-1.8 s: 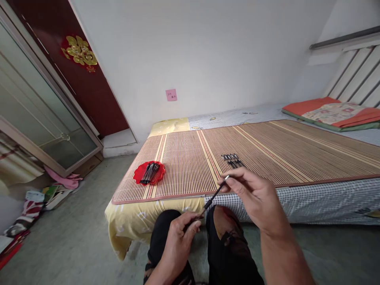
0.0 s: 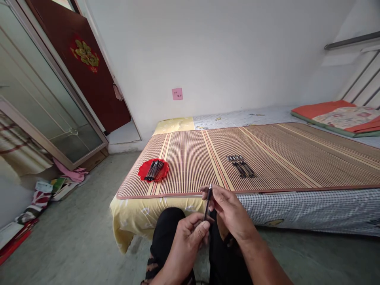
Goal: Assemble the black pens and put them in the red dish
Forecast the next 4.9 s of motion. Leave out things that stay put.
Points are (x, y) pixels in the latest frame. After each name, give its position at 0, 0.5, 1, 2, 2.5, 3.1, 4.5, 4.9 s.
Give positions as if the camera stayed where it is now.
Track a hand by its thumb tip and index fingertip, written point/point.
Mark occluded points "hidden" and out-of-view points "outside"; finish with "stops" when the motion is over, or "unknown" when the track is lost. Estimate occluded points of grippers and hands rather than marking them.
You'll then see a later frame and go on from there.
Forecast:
black pen barrel: (207, 208) (208, 211) (202, 210) (202, 211) (204, 215) (210, 213) stops
left hand: (211, 221)/(215, 225) (211, 227)/(216, 234) (207, 221)/(208, 232) (207, 219)/(210, 228) (205, 219)/(217, 228) (212, 226)/(219, 234) stops
right hand: (210, 188)/(202, 193) (207, 193)/(203, 202) (203, 194)/(198, 202) (200, 196)/(195, 201) (210, 192)/(200, 197) (219, 185)/(210, 187) (219, 189)/(211, 191) (218, 190)/(209, 192)

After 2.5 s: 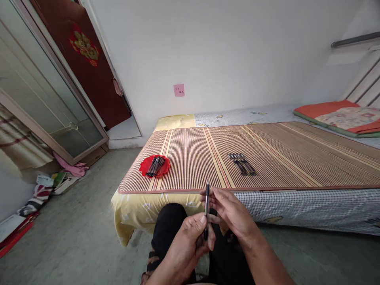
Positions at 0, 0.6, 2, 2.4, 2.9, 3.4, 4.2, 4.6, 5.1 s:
black pen barrel: (207, 210) (212, 209) (215, 210) (214, 209) (213, 211) (209, 209) (194, 198) (178, 195) (178, 195)
left hand: (207, 214)/(219, 223) (214, 221)/(220, 229) (217, 222)/(221, 229) (216, 222)/(222, 229) (218, 224)/(218, 229) (208, 215)/(209, 223) (196, 205)/(194, 212) (179, 205)/(178, 206) unknown
right hand: (213, 187)/(203, 192) (222, 181)/(213, 183) (222, 185)/(214, 186) (221, 186)/(212, 188) (216, 187)/(212, 191) (211, 191)/(206, 192) (199, 194)/(193, 196) (219, 169)/(222, 163) (220, 161)/(224, 158)

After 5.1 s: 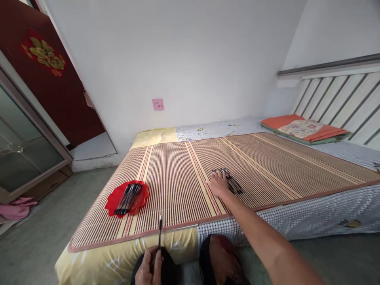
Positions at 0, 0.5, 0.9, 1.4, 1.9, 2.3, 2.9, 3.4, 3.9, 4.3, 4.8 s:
black pen barrel: (160, 238) (160, 237) (163, 238) (165, 243) (165, 242) (163, 245) (161, 242) (123, 201) (126, 200) hidden hidden
clear and black pen cap: (210, 174) (207, 173) (190, 194) (171, 208) (165, 217) (158, 231) (157, 228) (125, 191) hidden hidden hidden
right hand: (206, 180)/(210, 176) (210, 176)/(209, 176) (193, 196)/(190, 189) (171, 209)/(175, 203) (165, 217)/(169, 210) (160, 233)/(164, 228) (163, 250)/(164, 248) (178, 269)/(178, 266) (178, 269)/(177, 268) (176, 269)/(177, 268) (178, 275)/(173, 272)

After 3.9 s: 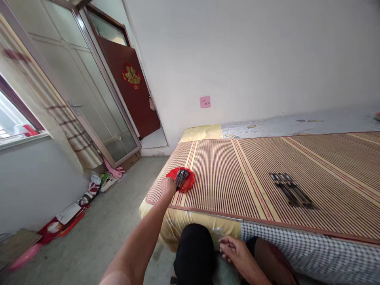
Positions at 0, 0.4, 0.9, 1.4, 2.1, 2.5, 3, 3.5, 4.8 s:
black pen barrel: hidden hidden (285, 190) (285, 190) (269, 190) (268, 188) (268, 188) (266, 188) (214, 207)
left hand: (176, 180)/(173, 184) (175, 182)/(176, 182) (199, 222)/(199, 225) (203, 224)/(202, 226) (200, 222)/(202, 224) (201, 222)/(202, 225) (201, 222)/(202, 225) (202, 222)/(202, 226) (220, 217)/(220, 224)
right hand: (218, 243)/(217, 244) (217, 243)/(217, 245) (218, 249)/(214, 245) (284, 204)/(281, 195) (272, 198)/(279, 190) (268, 196)/(276, 190) (268, 196)/(273, 190) (271, 197)/(270, 192) (251, 200)/(248, 201)

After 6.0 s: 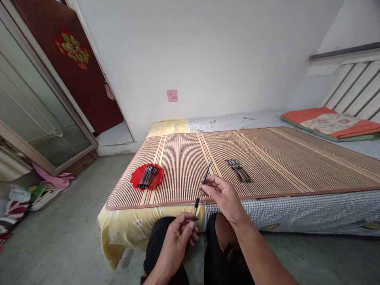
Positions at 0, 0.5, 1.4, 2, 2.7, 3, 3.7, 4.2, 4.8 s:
black pen barrel: (195, 211) (197, 214) (199, 215) (204, 218) (206, 219) (205, 217) (205, 216) (204, 219) (201, 219)
thin black pen refill: (207, 173) (208, 175) (200, 197) hidden hidden hidden hidden hidden hidden
left hand: (196, 220)/(198, 221) (198, 223)/(201, 223) (199, 225)/(203, 223) (203, 230)/(205, 230) (205, 229)/(203, 229) (205, 229)/(204, 229) (204, 229)/(205, 230) (205, 231)/(203, 234) (205, 231)/(197, 234)
right hand: (202, 185)/(201, 183) (203, 187)/(201, 185) (205, 189)/(197, 187) (205, 195)/(197, 195) (205, 197)/(206, 200) (206, 194)/(202, 197) (207, 191)/(200, 194) (204, 197)/(202, 202) (198, 201)/(197, 205)

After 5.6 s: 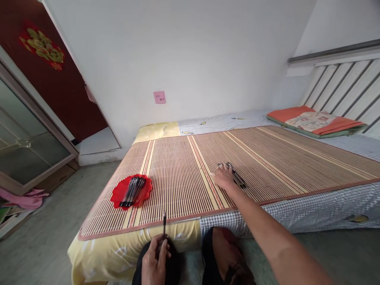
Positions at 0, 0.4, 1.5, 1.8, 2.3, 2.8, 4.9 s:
black pen barrel: (164, 230) (166, 228) (171, 228) (169, 234) (168, 233) (124, 201) hidden
clear and black pen cap: (224, 175) (224, 175) (168, 211) (163, 224) (163, 223) (123, 191) hidden
left hand: (169, 240)/(168, 237) (169, 239)/(168, 238) (169, 242)/(172, 239) (169, 243)/(172, 240) (169, 244)/(170, 240) (125, 208)/(125, 209) (172, 242)/(176, 253)
right hand: (212, 173)/(218, 167) (216, 169)/(215, 169) (172, 208)/(172, 204) (167, 222)/(169, 218) (172, 235)/(173, 233) (182, 275)/(182, 274) (178, 268)/(172, 266)

